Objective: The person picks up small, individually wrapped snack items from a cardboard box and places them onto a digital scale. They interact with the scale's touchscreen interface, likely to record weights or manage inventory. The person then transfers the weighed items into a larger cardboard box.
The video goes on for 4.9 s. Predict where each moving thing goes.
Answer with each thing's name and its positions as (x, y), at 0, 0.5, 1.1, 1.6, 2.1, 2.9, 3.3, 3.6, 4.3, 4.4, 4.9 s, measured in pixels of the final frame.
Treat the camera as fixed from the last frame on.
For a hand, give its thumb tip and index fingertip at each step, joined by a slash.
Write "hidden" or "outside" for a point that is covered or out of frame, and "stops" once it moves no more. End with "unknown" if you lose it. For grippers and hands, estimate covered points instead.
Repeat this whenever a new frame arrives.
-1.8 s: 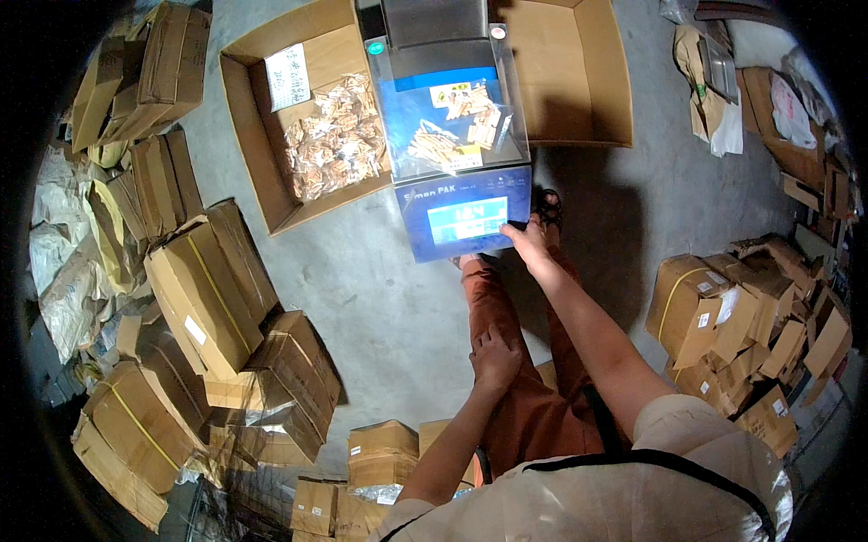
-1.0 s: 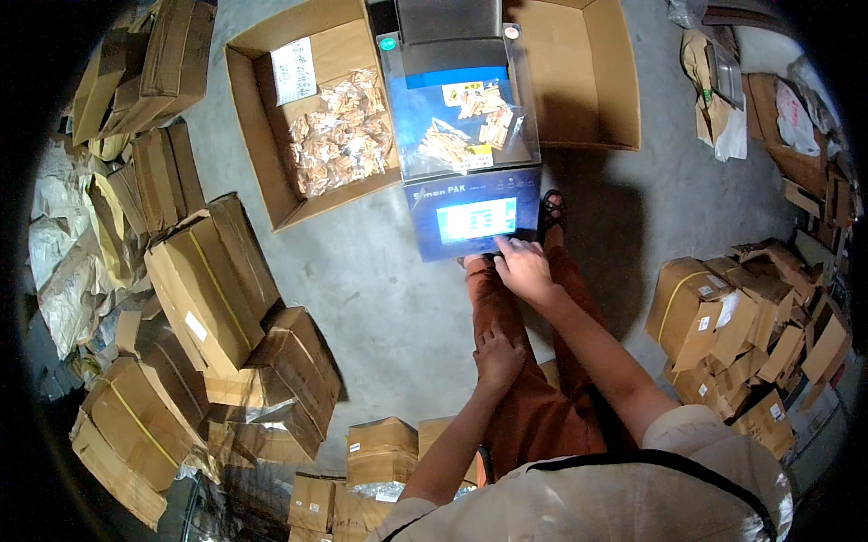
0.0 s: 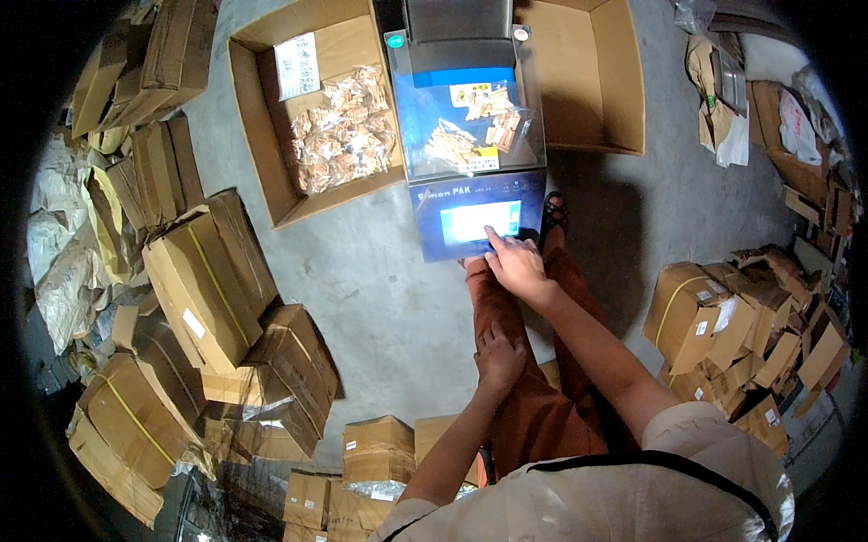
right hand: (491, 255)/(490, 225) (483, 265)/(478, 238) (486, 266)/(480, 238) (485, 266)/(478, 237) (498, 266)/(496, 236) (503, 264)/(500, 232) (495, 256)/(491, 221) (495, 255)/(491, 221) (486, 263)/(481, 233) (486, 264)/(480, 234) (484, 269)/(477, 239)

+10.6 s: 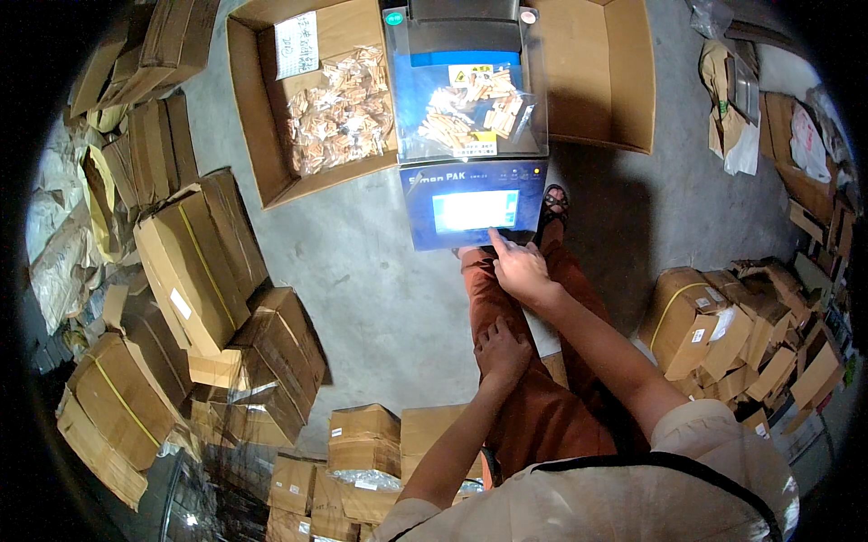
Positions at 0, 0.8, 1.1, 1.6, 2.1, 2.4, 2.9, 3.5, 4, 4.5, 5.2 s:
right hand: (502, 262)/(497, 228) (500, 261)/(495, 227) (499, 259)/(493, 225) (492, 257)/(485, 219) (487, 262)/(478, 226) (482, 267)/(471, 230) (485, 263)/(475, 228) (498, 264)/(491, 228) (498, 261)/(492, 225) (493, 258)/(486, 219) (479, 263)/(473, 224)

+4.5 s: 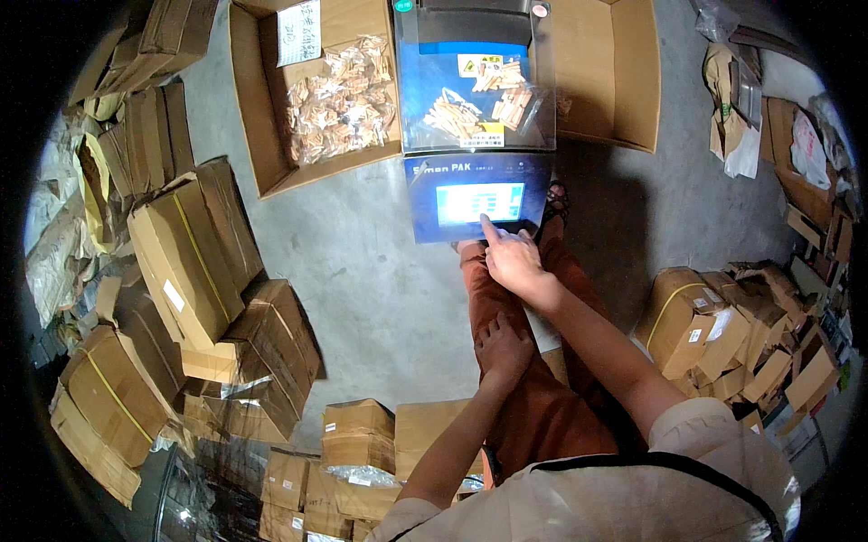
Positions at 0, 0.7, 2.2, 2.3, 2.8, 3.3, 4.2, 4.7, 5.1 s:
clear packet of small tan sticks: (496, 75) (496, 75) (496, 75) (496, 75) (496, 75) (496, 75) (459, 33) hidden hidden
left hand: (520, 332)/(497, 313) (521, 332)/(499, 313) (521, 329)/(499, 309) (521, 329)/(499, 310) (522, 330)/(500, 309) (520, 327)/(498, 308) (517, 314)/(495, 298) (548, 305)/(517, 293) (556, 302)/(526, 291)
right hand: (492, 252)/(486, 213) (478, 257)/(473, 217) (510, 257)/(504, 222) (509, 256)/(502, 221) (496, 259)/(488, 222) (500, 226)/(496, 190) (499, 56)/(500, 36) (542, 56)/(547, 53) (537, 59)/(533, 61)

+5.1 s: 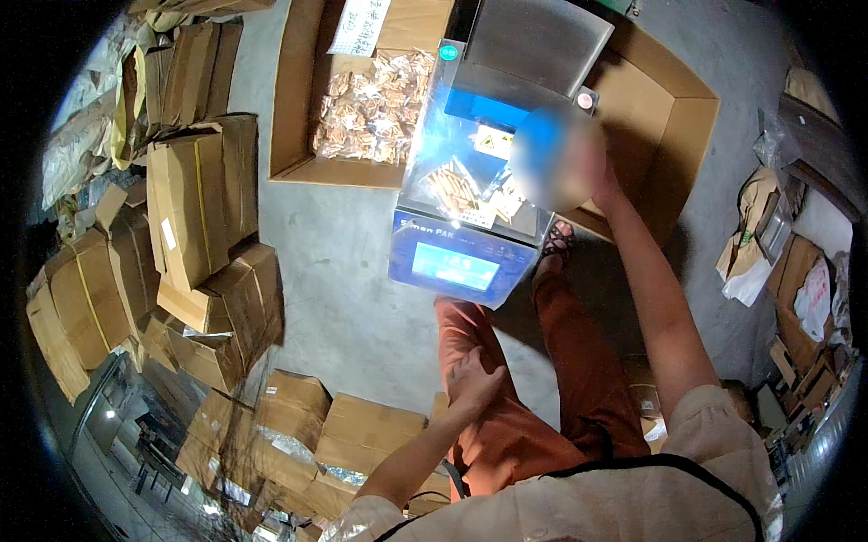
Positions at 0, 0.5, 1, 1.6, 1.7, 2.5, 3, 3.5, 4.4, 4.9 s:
clear packet of stacked tan sticks: (509, 198) (509, 198) (509, 198) (509, 198) (509, 198) (509, 198) (509, 198) (509, 198) (504, 203) (459, 207)
small clear snack packet: hidden hidden hidden (556, 152) (529, 121) (529, 121) hidden hidden hidden hidden
left hand: (502, 367)/(481, 347) (503, 366)/(485, 347) (501, 366)/(482, 345) (500, 362)/(488, 348) (500, 361)/(487, 348) (502, 364)/(491, 353) (503, 363)/(488, 350) (501, 352)/(491, 341) outside/(348, 471) (251, 541)/(254, 504)
right hand: (578, 144)/(576, 140) (590, 141)/(578, 141) (583, 167)/(586, 162) (581, 167)/(578, 151) (592, 162)/(587, 148) (578, 153)/(576, 148) (570, 142)/(565, 140) (583, 181)/(575, 181) (543, 185)/(567, 171) (540, 177)/(544, 174)

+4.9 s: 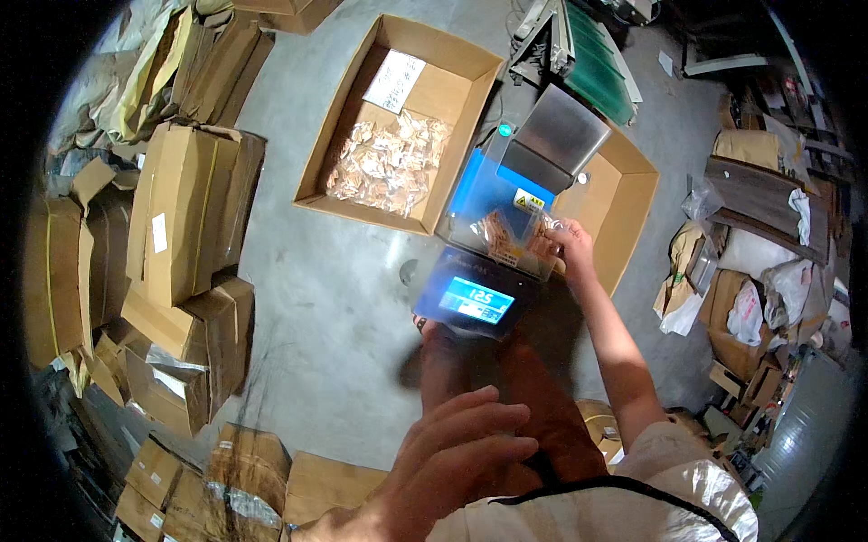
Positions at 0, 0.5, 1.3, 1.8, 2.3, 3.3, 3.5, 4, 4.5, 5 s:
clear packet of stacked tan sticks: (544, 236) (551, 157) (551, 157) (551, 157) hidden hidden hidden hidden hidden hidden
clear wrapped snack packet: hidden hidden hidden hidden hidden (405, 193) (358, 212) (393, 168) (398, 163) (549, 225)
left hand: (517, 511)/(538, 436) (643, 492)/(650, 348) (526, 435)/(501, 392) (478, 442)/(487, 403) (393, 362)/(387, 336) (334, 322)/(334, 300) (343, 330)/(346, 309) (347, 324)/(347, 305) (338, 332)/(336, 303) (330, 324)/(334, 305)
right hand: (552, 230)/(555, 228) (600, 210)/(593, 211) (559, 296)/(556, 293) (536, 367)/(532, 356) (420, 269)/(417, 261) (406, 182)/(407, 186) (375, 213)/(379, 211) (394, 169)/(394, 165) (386, 163)/(399, 160) (415, 192)/(427, 192)

